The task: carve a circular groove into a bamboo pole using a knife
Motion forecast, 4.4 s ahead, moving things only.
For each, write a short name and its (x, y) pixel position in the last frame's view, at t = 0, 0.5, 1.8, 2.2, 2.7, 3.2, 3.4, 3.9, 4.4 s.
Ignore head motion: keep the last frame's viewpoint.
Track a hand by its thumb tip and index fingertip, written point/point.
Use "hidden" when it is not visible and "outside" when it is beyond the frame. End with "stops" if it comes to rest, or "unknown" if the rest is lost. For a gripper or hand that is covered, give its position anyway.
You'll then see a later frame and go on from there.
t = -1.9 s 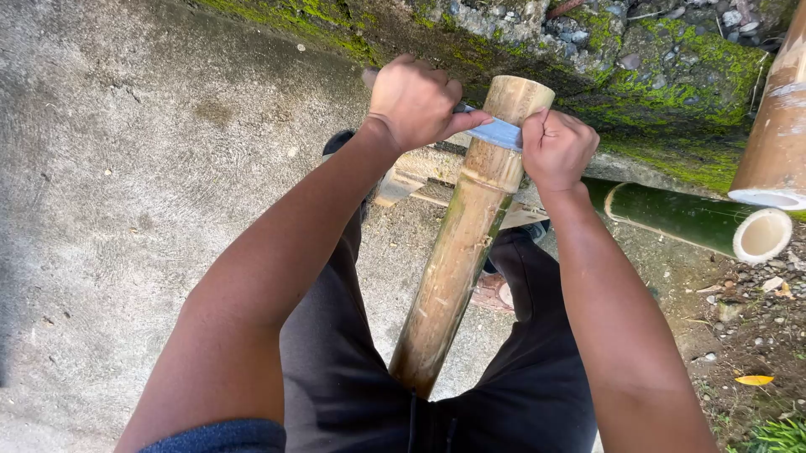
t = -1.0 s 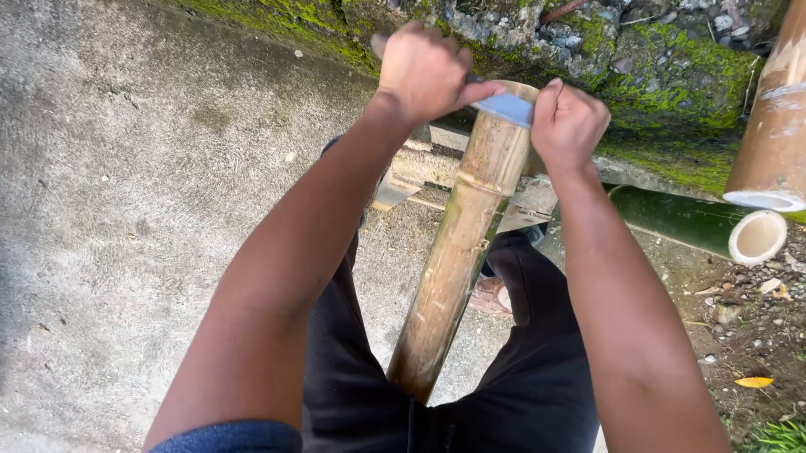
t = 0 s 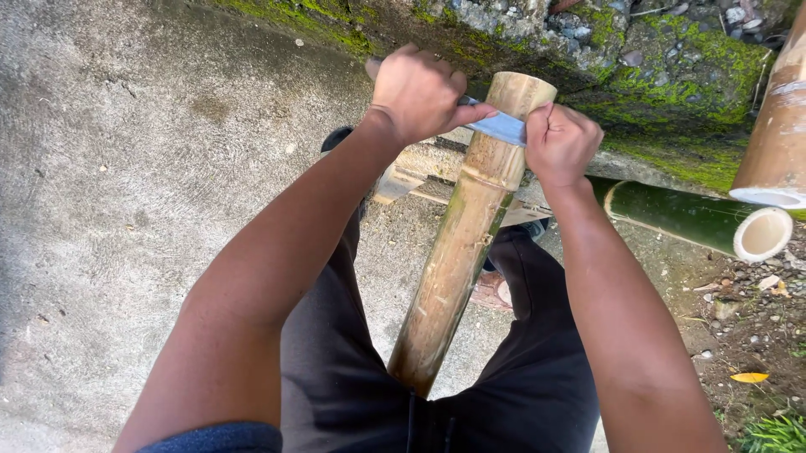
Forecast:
knife with wooden handle: (479, 116) (495, 95) (488, 126) (484, 131) (482, 142) (478, 145) (476, 156) (466, 178) (456, 241)
left hand: (491, 115)/(440, 96) (509, 89)/(459, 71) (498, 123)/(446, 106) (495, 128)/(445, 113) (491, 140)/(435, 129) (491, 145)/(437, 133) (486, 157)/(435, 141) (475, 179)/(416, 177) (465, 241)/(412, 237)
right hand: (546, 100)/(540, 126) (566, 81)/(559, 106) (551, 108)/(545, 135) (547, 112)/(544, 136) (544, 123)/(541, 147) (541, 128)/(541, 153) (537, 140)/(536, 165) (521, 163)/(517, 188) (503, 215)/(512, 248)

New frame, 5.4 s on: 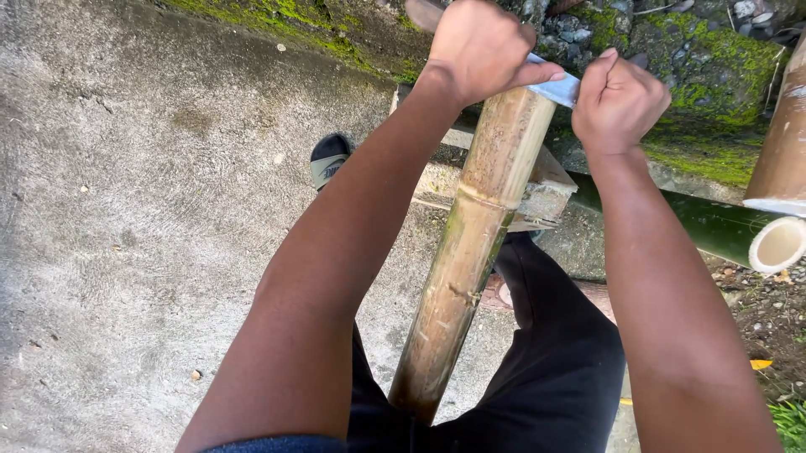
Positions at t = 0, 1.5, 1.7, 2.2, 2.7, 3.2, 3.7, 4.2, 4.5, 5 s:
knife with wooden handle: (529, 72) (527, 72) (527, 71) (525, 74) (520, 79) (516, 87) (512, 97) (507, 109) (503, 118) (502, 132)
left hand: (560, 76)/(508, 55) (556, 75)/(503, 54) (554, 74)/(503, 55) (551, 77)/(500, 56) (547, 82)/(490, 67) (543, 90)/(488, 79) (540, 98)/(487, 86) (534, 110)/(485, 97) (529, 122)/(476, 114) (527, 136)/(474, 125)
right hand: (611, 51)/(600, 82) (604, 54)/(592, 88) (604, 59)/(588, 89) (602, 59)/(587, 89) (597, 64)/(586, 97) (593, 70)/(581, 98) (587, 72)/(582, 108) (578, 83)/(576, 115) (575, 93)/(571, 121) (568, 104)/(571, 136)

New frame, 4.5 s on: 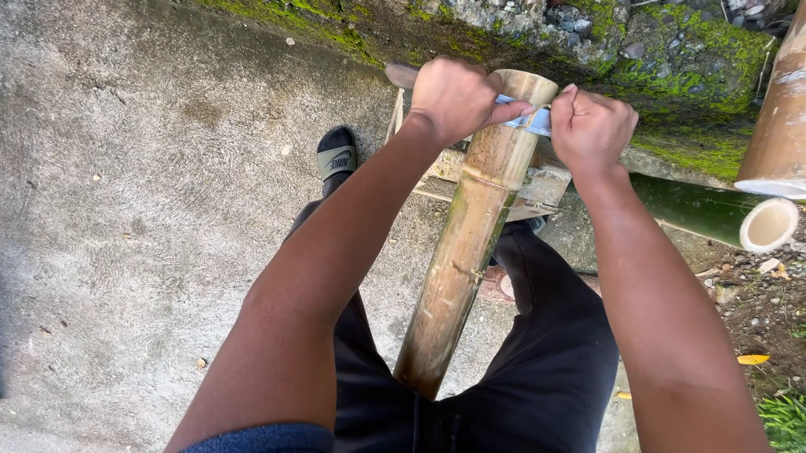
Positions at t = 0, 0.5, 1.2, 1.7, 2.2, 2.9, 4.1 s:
knife with wooden handle: (504, 109) (503, 123) (493, 142) (488, 155) (486, 156) (485, 158) (501, 125)
left hand: (528, 112)/(478, 105) (527, 125)/(476, 116) (517, 146)/(473, 137) (512, 158)/(469, 147) (508, 161)/(461, 152) (509, 163)/(459, 154) (525, 130)/(474, 119)
right hand: (571, 86)/(568, 113) (565, 96)/(567, 126) (558, 118)/(559, 147) (553, 132)/(553, 160) (550, 133)/(550, 159) (547, 137)/(547, 162) (566, 101)/(565, 133)

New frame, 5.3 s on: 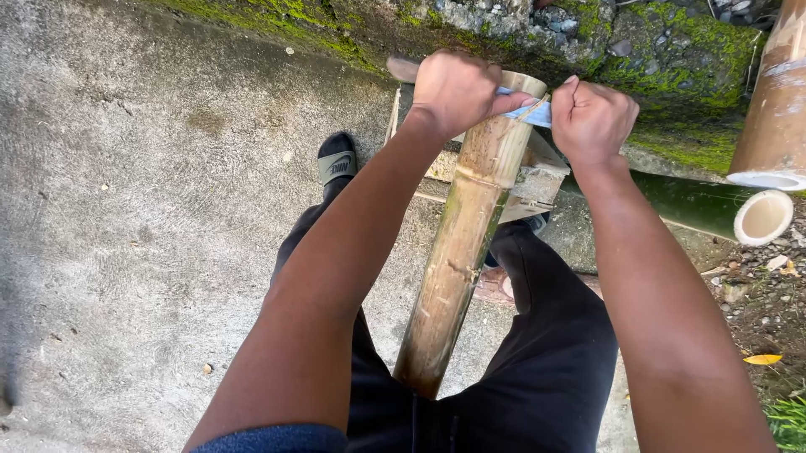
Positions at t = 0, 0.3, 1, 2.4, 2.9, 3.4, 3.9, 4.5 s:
knife with wooden handle: (506, 103) (503, 112) (510, 104) (500, 137) (497, 141) (497, 134) (494, 139) (484, 153)
left hand: (531, 104)/(479, 93) (526, 114)/(473, 107) (536, 106)/(481, 97) (522, 141)/(471, 131) (516, 143)/(466, 132) (520, 136)/(470, 128) (517, 141)/(467, 133) (507, 157)/(461, 148)
right hand: (571, 78)/(571, 108) (569, 90)/(568, 117) (578, 83)/(575, 112) (562, 112)/(562, 140) (557, 119)/(557, 150) (560, 109)/(563, 137) (556, 113)/(559, 143) (547, 128)/(550, 154)

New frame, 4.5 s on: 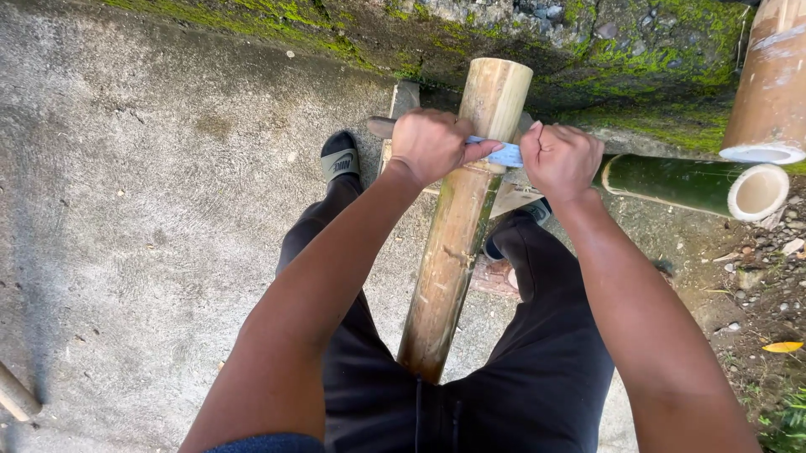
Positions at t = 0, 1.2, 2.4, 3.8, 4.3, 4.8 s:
knife with wooden handle: (476, 148) (473, 138) (469, 131) (470, 133) (485, 54) (487, 49)
left hand: (497, 151)/(453, 144) (476, 112)/(451, 132) (474, 104)/(449, 128) (476, 103)/(448, 131) (499, 19)/(473, 49) (514, 23)/(475, 48)
right hand: (536, 123)/(541, 148) (527, 126)/(534, 149) (527, 115)/(531, 139) (526, 113)/(526, 138) (537, 29)/(545, 55) (526, 3)/(538, 38)

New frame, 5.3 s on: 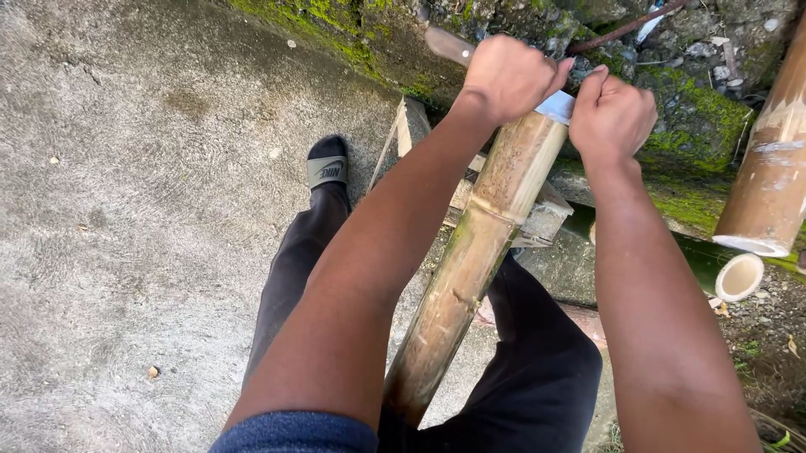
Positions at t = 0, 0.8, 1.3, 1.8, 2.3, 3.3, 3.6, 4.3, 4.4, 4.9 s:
knife with wooden handle: (535, 96) (534, 98) (535, 99) (536, 96) (543, 94) (533, 108) (534, 112) (506, 151) (504, 159) (496, 183)
left hand: (571, 66)/(526, 91) (569, 70)/(529, 97) (569, 74)/(526, 99) (573, 71)/(529, 94) (580, 65)/(538, 86) (566, 84)/(525, 107) (568, 89)/(527, 110) (536, 132)/(497, 152) (532, 140)/(494, 158) (522, 167)/(484, 183)
right hand: (602, 69)/(592, 101) (603, 73)/(591, 105) (601, 76)/(590, 110) (606, 70)/(592, 110) (613, 71)/(599, 102) (600, 89)/(592, 119) (601, 93)/(591, 122) (566, 130)/(562, 159) (562, 138)/(560, 165) (551, 165)/(548, 193)

